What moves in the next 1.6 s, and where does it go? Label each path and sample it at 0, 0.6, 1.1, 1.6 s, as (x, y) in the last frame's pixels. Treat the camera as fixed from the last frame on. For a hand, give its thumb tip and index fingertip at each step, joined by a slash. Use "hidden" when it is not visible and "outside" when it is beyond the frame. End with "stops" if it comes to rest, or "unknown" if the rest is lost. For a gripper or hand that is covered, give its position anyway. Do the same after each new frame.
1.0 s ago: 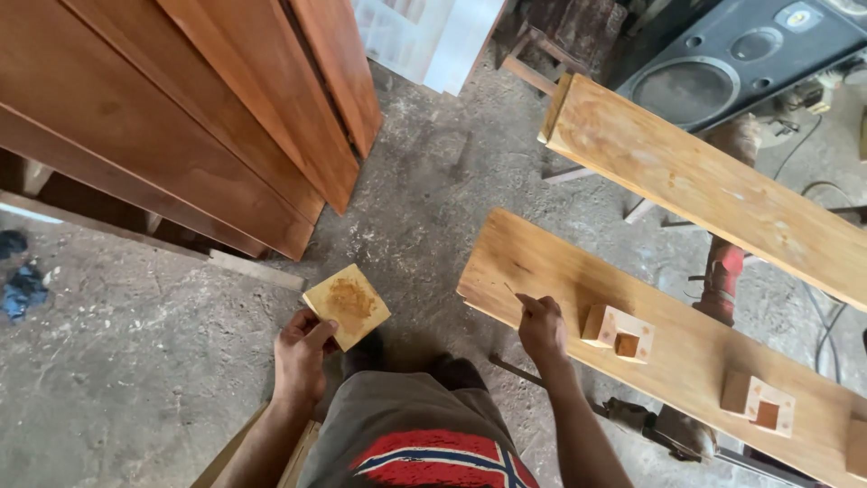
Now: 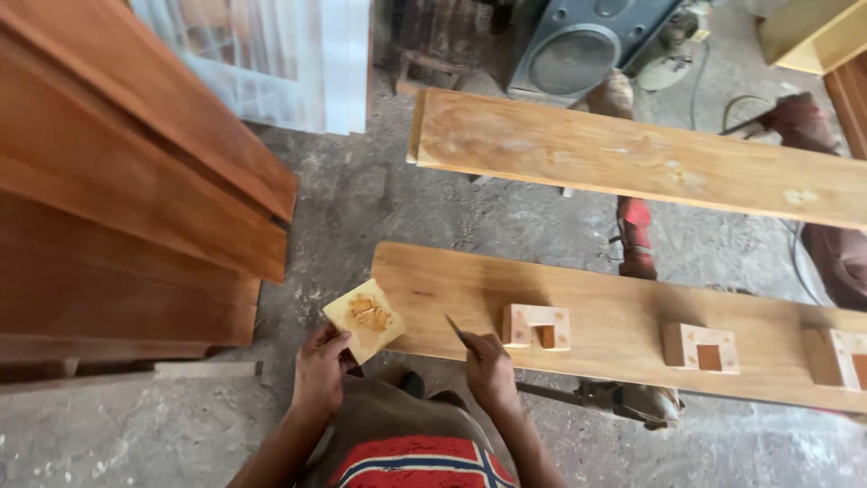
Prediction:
square yellow wooden putty board: (364, 320) (411, 200) (429, 178) (429, 178)
thin metal putty knife: (462, 338) (474, 420) (451, 378) (415, 166)
left hand: (345, 333)/(349, 323) (388, 196)/(389, 192) (388, 190)/(381, 184) outside
right hand: (469, 348)/(463, 333) (478, 442)/(484, 426) (455, 394)/(461, 382) (430, 164)/(434, 165)

